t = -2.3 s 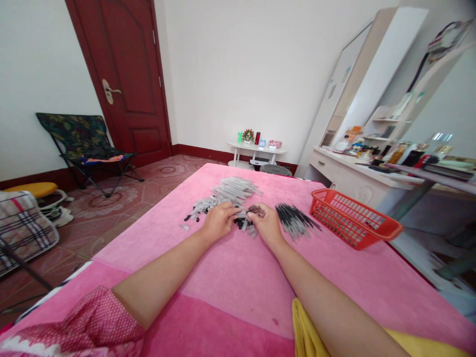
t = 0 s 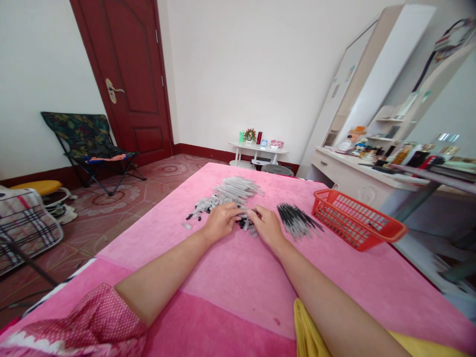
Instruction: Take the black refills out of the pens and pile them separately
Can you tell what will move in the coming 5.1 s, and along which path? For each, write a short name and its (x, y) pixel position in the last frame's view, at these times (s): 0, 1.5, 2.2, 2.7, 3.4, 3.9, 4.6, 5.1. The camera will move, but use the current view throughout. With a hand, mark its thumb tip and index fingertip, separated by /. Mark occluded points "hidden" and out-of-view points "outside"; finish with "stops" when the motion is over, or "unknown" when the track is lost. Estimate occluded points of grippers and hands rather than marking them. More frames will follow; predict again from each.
translucent gray pen: (243, 211) (261, 205) (252, 203) (251, 206) (252, 205) (252, 202) (254, 205) (251, 207)
left hand: (239, 217)/(246, 216) (243, 214)/(247, 211) (236, 203)/(237, 213) (235, 204)/(237, 202) (237, 200)/(241, 204) (235, 195)/(230, 212) (236, 200)/(234, 215) (236, 200)/(232, 214)
right hand: (247, 212)/(249, 219) (282, 194)/(278, 201) (269, 200)/(269, 199) (267, 203)/(268, 211) (267, 202)/(268, 209) (270, 200)/(266, 204) (270, 203)/(270, 211) (265, 206)/(266, 214)

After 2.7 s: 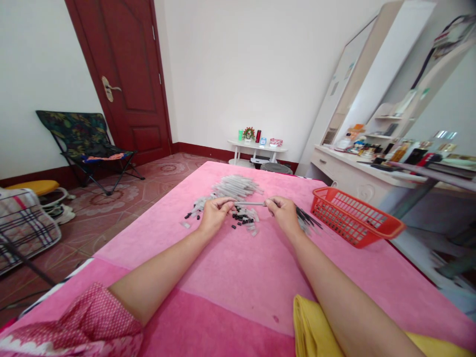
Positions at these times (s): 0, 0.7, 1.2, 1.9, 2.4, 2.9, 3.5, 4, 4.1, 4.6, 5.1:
translucent gray pen: (250, 204) (251, 203) (251, 201) (253, 204) (250, 206) (249, 202) (250, 199) (338, 191) (337, 198) hidden hidden
left hand: (234, 203)/(236, 201) (236, 198)/(240, 202) (234, 193)/(229, 211) (235, 199)/(233, 214) (235, 198)/(230, 213) (236, 195)/(229, 209) (247, 201)/(243, 214) (217, 187)/(219, 199) (216, 187)/(218, 199) (226, 199)/(225, 207) (241, 220)/(248, 215)
right hand: (266, 201)/(267, 209) (266, 200)/(267, 207) (269, 199)/(265, 202) (269, 201)/(269, 209) (264, 205)/(265, 212) (267, 201)/(266, 208) (256, 204)/(252, 199) (353, 187)/(355, 181) (348, 195)/(348, 191) (289, 206)/(288, 207) (269, 218)/(259, 210)

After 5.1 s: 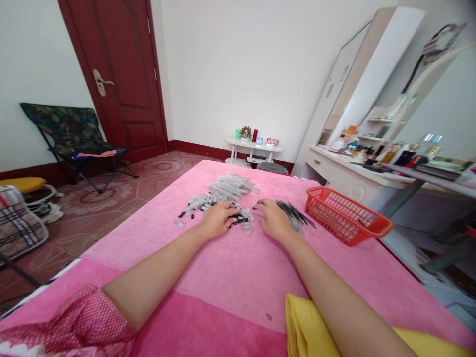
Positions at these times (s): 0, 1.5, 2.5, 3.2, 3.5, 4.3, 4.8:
black pen refill: hidden hidden hidden (273, 210) (269, 203) (266, 204) (261, 205)
left hand: (236, 219)/(243, 214) (234, 216)/(247, 210) (233, 211)/(239, 208) (232, 210)/(238, 206) stops
right hand: (263, 217)/(254, 209) (257, 218)/(245, 208) (274, 218)/(279, 216) (283, 219)/(283, 215) (284, 208)/(280, 207) stops

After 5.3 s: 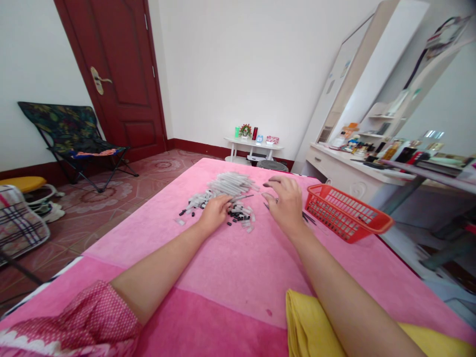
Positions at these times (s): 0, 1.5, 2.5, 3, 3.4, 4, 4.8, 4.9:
translucent gray pen: (233, 199) (236, 201) (241, 205) stops
left hand: (229, 204)/(236, 203) (231, 208)/(238, 204) (232, 211)/(240, 209) stops
right hand: (266, 193)/(265, 189) (257, 205)/(253, 202) (254, 203)/(254, 212) (253, 205)/(254, 211) (252, 206)/(254, 211) (253, 205)/(255, 214) (251, 206)/(252, 211) (249, 209)/(249, 212)

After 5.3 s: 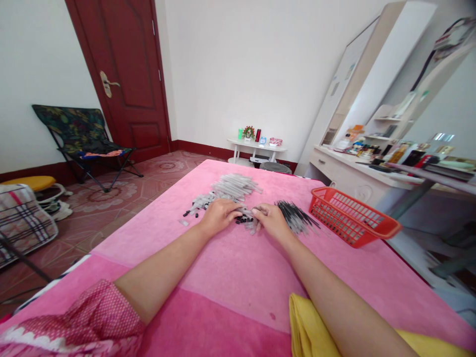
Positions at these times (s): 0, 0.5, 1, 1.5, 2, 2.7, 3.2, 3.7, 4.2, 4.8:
left hand: (238, 211)/(243, 206) (200, 210)/(197, 205) (224, 197)/(224, 196) (231, 197)/(228, 202) (235, 201)/(230, 206) (233, 202)/(232, 213) (231, 199)/(229, 212) (235, 199)/(228, 212) (238, 199)/(230, 213) (234, 196)/(232, 211)
right hand: (253, 210)/(253, 215) (262, 203)/(263, 209) (269, 200)/(268, 206) (270, 199)/(269, 205) (268, 199)/(267, 205) (267, 202)/(264, 201) (268, 202)/(264, 202) (267, 204)/(262, 205) (267, 203)/(266, 209) (264, 203)/(267, 212)

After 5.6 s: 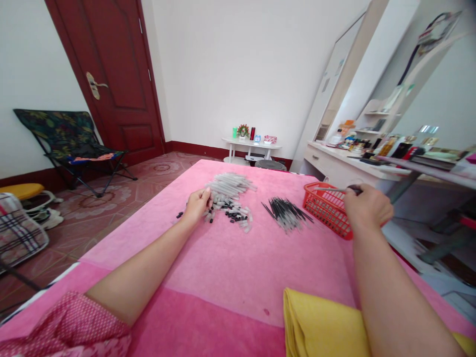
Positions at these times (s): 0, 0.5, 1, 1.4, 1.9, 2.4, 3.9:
translucent gray pen: hidden hidden hidden hidden hidden (209, 190) (230, 198)
left hand: (212, 189)/(213, 200) (214, 191)/(215, 202) (213, 191)/(215, 202) (216, 206)/(219, 206) (217, 208)/(219, 206) (209, 193)/(209, 189) (227, 203)/(232, 200)
right hand: (348, 191)/(350, 188) (347, 182)/(356, 179) (329, 186)/(335, 182) (279, 199)/(277, 198) (273, 215)/(277, 215) (271, 216)/(275, 216) (273, 205)/(269, 204)

